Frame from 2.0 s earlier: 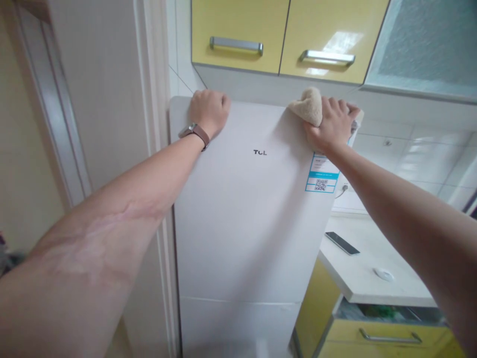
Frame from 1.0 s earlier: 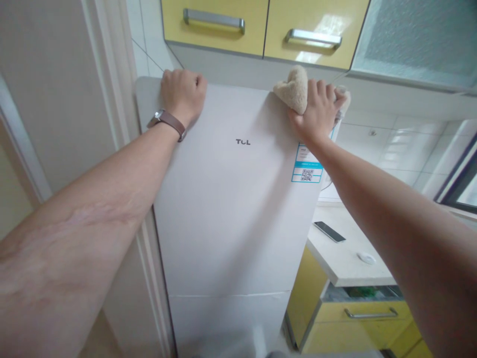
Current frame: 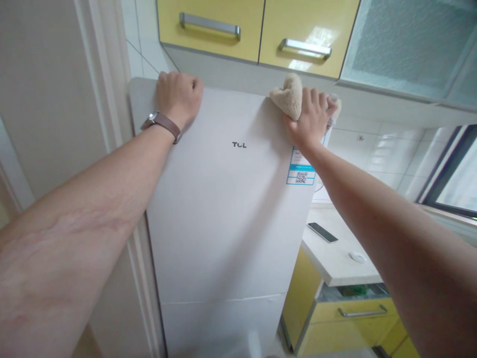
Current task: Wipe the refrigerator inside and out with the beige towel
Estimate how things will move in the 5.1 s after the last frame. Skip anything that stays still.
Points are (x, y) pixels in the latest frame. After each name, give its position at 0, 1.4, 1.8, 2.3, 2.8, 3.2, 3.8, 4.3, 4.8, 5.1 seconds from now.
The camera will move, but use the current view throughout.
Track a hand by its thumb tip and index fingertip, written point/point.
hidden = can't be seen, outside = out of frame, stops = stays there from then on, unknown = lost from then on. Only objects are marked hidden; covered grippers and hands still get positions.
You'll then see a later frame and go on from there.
beige towel: (300, 99) (300, 100) (301, 100) (300, 100) (301, 100) (301, 100) (301, 100) (301, 102) (303, 114) (298, 148)
right hand: (287, 110)/(294, 98) (288, 115)/(296, 101) (287, 117)/(294, 100) (287, 118)/(294, 100) (287, 119)/(294, 101) (287, 120)/(296, 102) (287, 121)/(295, 103) (285, 123)/(300, 102) (287, 138)/(294, 118) (282, 173)/(288, 150)

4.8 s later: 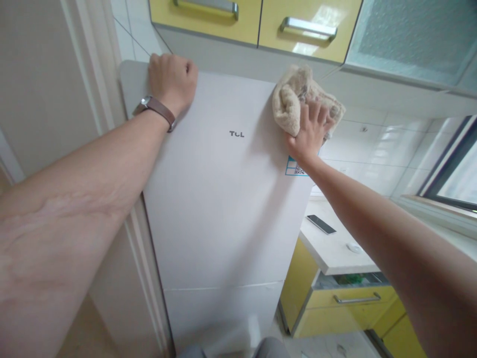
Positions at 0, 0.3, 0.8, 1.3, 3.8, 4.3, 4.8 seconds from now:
beige towel: (304, 101) (297, 138) (284, 203) (284, 241) (303, 155) (301, 164) (299, 176)
right hand: (286, 127)/(295, 105) (281, 164)/(288, 140) (273, 220)/(274, 203) (278, 251)/(276, 239) (292, 174)/(300, 156) (288, 185)/(295, 166) (285, 196)/(291, 178)

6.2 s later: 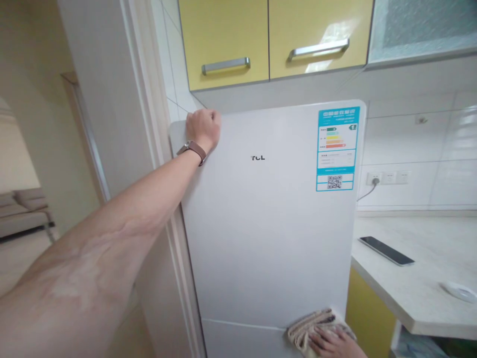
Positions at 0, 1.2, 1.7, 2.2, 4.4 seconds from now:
beige towel: (316, 332) (295, 117) (280, 124) (278, 177) (302, 336)
left hand: (216, 111)/(220, 124) (218, 110)/(222, 122) (218, 105)/(222, 120) (216, 110)/(224, 119) (213, 110)/(210, 117)
right hand: (334, 350)/(308, 345) (290, 142)/(283, 115) (273, 153)/(268, 125) (271, 199)/(264, 176) (317, 346)/(292, 341)

